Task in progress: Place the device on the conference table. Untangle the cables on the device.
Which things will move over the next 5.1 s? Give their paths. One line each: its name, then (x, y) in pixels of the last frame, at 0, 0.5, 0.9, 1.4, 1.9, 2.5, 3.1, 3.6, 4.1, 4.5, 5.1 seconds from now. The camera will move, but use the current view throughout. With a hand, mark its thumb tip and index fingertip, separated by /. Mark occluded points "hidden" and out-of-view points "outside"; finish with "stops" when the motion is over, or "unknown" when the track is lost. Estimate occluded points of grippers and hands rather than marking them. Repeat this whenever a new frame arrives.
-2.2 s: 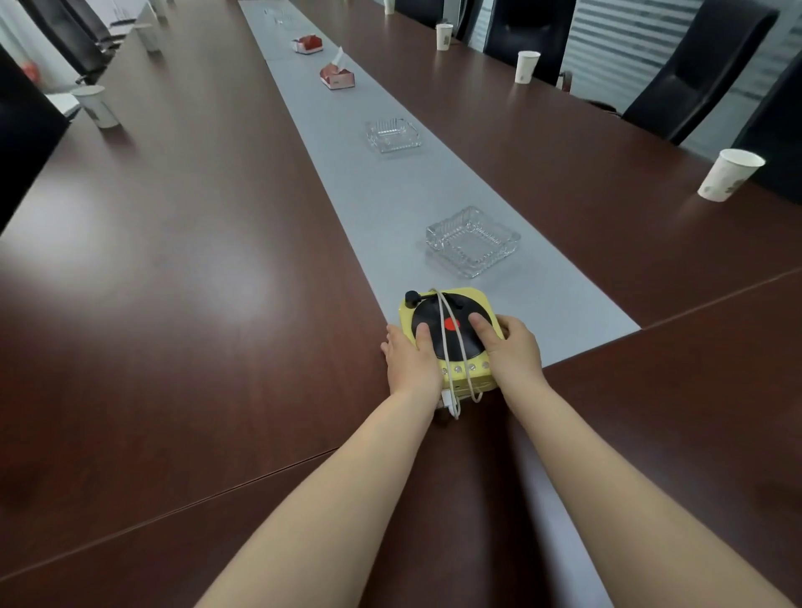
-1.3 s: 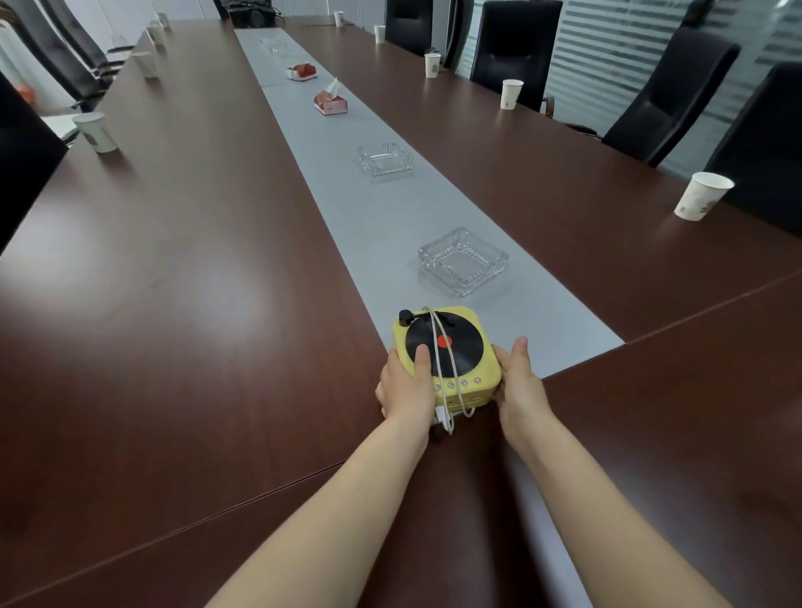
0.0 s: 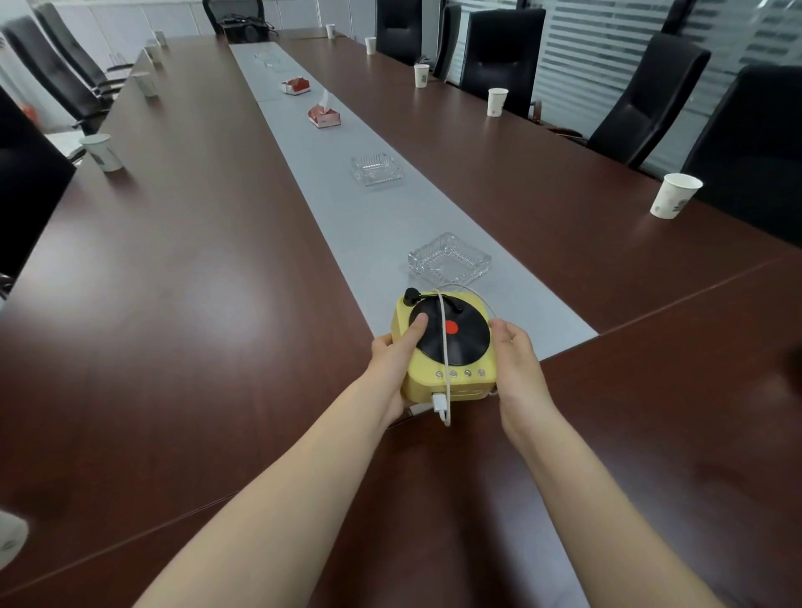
yellow record-player-style speaker: (449, 342) (440, 338) (447, 332) (431, 328) (427, 339) (428, 344) (431, 352) (415, 350) (416, 349) (415, 349) (429, 345)
white USB cable: (446, 351) (490, 292) (534, 300) (513, 356) (508, 366) (511, 374) (508, 394) (528, 381) (525, 417) (572, 396) (572, 396)
left hand: (430, 313)/(410, 336) (416, 320)/(426, 333) (420, 317)/(434, 329) (402, 312)/(419, 320) (399, 324)/(415, 331) (400, 329)/(416, 339) (404, 335)/(421, 346) (389, 333)/(405, 340) (389, 334)/(406, 340) (389, 334)/(403, 340) (383, 325)/(392, 336)
right hand: (496, 320)/(483, 321) (506, 307)/(496, 304) (550, 311)/(554, 310) (581, 360)/(581, 366) (590, 393)/(587, 392) (574, 343)/(570, 370) (479, 328)/(478, 342) (547, 341)/(545, 352) (597, 406)/(598, 416) (549, 355)/(541, 352) (477, 326)/(455, 342)

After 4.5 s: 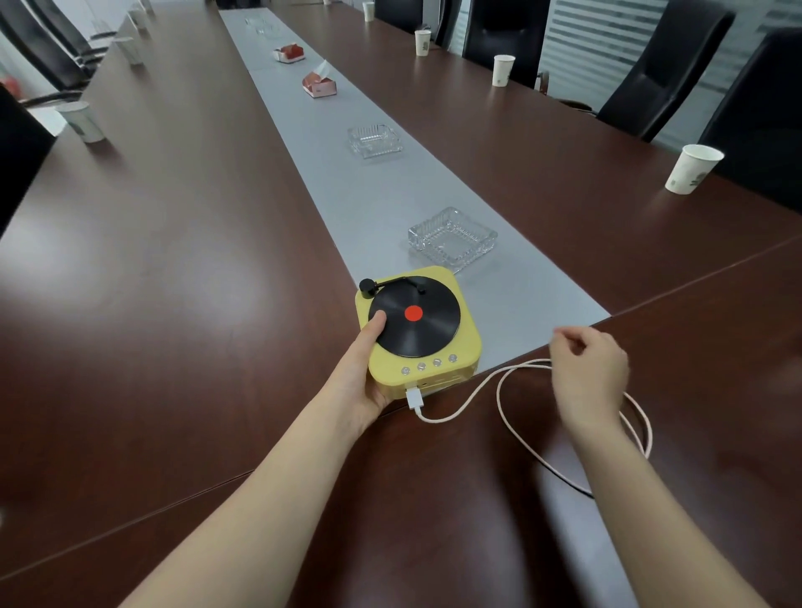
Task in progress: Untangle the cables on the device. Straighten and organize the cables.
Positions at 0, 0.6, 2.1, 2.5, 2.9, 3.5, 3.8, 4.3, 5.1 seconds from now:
white USB cable: (526, 420) (526, 420) (526, 420) (526, 420) (526, 420) (567, 414) (570, 415) (557, 405) (550, 408)
left hand: (388, 314)/(404, 320) (382, 304)/(392, 316) (374, 322)/(369, 319) (400, 314)/(409, 306) (509, 372)/(511, 366) (590, 429)/(594, 433) (625, 431)/(653, 458) (621, 423)/(651, 439) (600, 436)/(629, 451)
right hand: (562, 336)/(553, 334) (484, 305)/(460, 323) (477, 319)/(464, 332) (594, 314)/(563, 327) (663, 401)/(654, 410) (639, 442)/(636, 449) (630, 447)/(619, 458) (665, 423)/(658, 439) (649, 439)/(656, 437)

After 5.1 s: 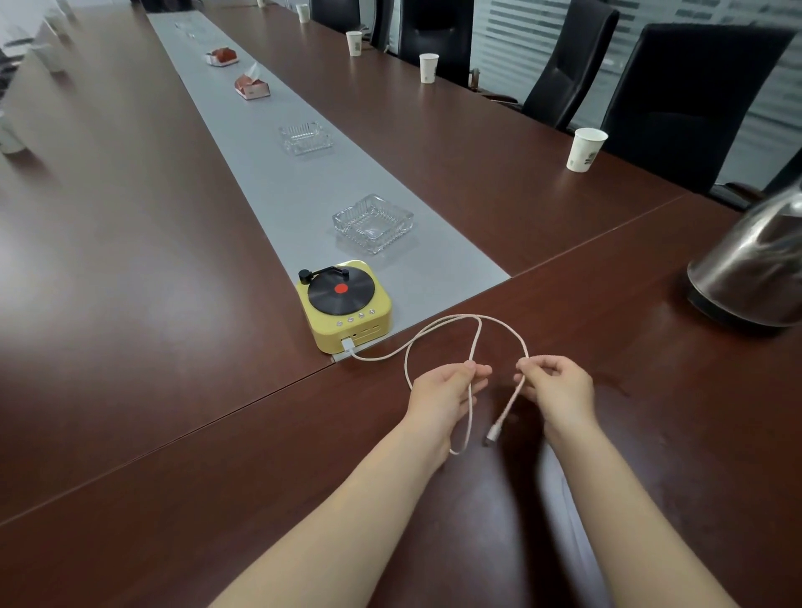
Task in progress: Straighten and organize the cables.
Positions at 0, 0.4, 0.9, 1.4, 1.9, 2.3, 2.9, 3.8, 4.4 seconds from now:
white USB cable: (445, 351) (455, 358) (471, 377) (471, 417) (455, 574) outside outside hidden outside
left hand: (474, 364)/(493, 370) (488, 387)/(494, 382) (488, 404)/(510, 414) (485, 428)/(509, 448) outside outside unknown
right hand: (523, 367)/(527, 363) (519, 373)/(503, 373) (498, 429)/(477, 431) (471, 513)/(457, 555) outside unknown

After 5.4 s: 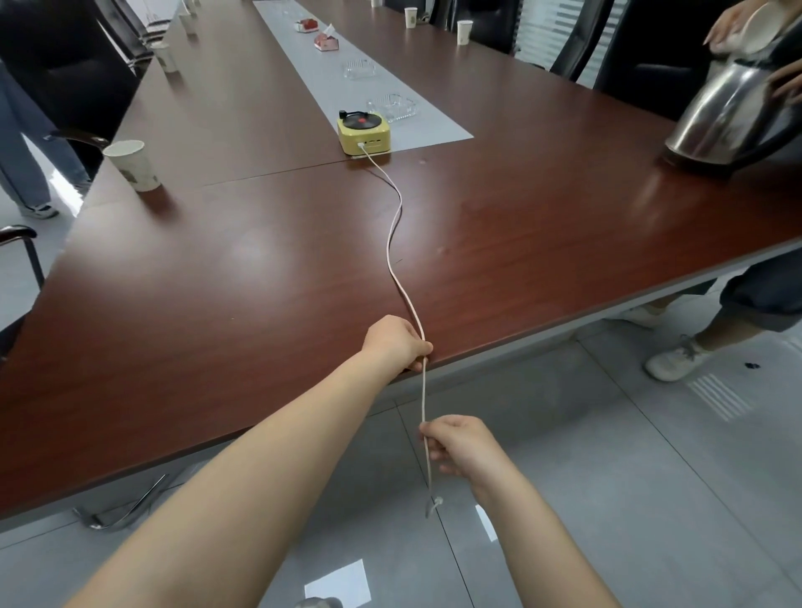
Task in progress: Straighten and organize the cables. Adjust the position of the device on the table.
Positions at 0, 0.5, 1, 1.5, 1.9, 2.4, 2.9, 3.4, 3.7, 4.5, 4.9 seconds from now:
white USB cable: (403, 295) (400, 279) (407, 331) stops
left hand: (430, 346)/(423, 354) (429, 356)/(424, 363) (399, 212)/(408, 210) (369, 83)/(377, 77) (340, 75)/(337, 83) (354, 125)/(336, 125) stops
right hand: (421, 427)/(417, 435) (424, 370)/(422, 375) (405, 211)/(405, 216) (398, 70)/(383, 78) (400, 76)/(397, 99) (383, 121)/(379, 123) stops

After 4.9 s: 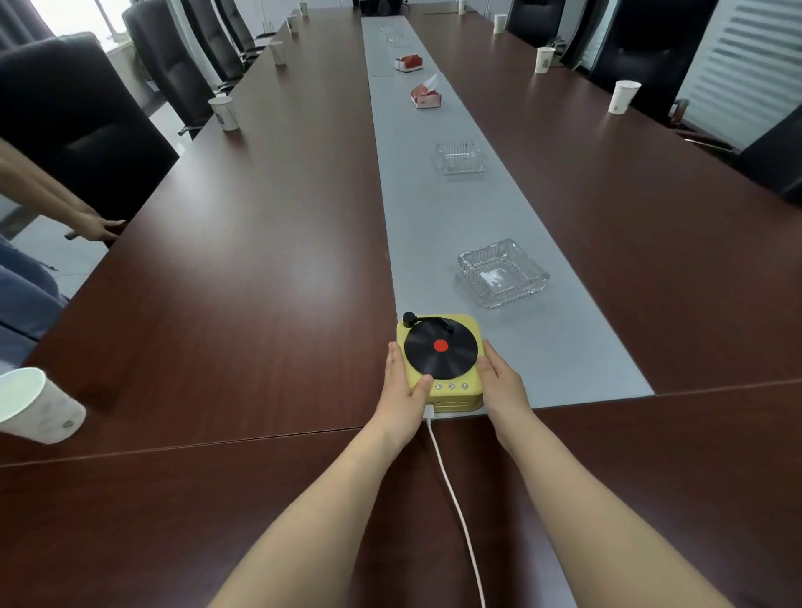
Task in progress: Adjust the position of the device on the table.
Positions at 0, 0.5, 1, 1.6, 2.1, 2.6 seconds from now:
right hand: (482, 357)/(481, 339) (483, 357)/(482, 339) (483, 357)/(482, 339) (482, 357)/(482, 340) (482, 357)/(483, 339) (483, 363)/(473, 361)

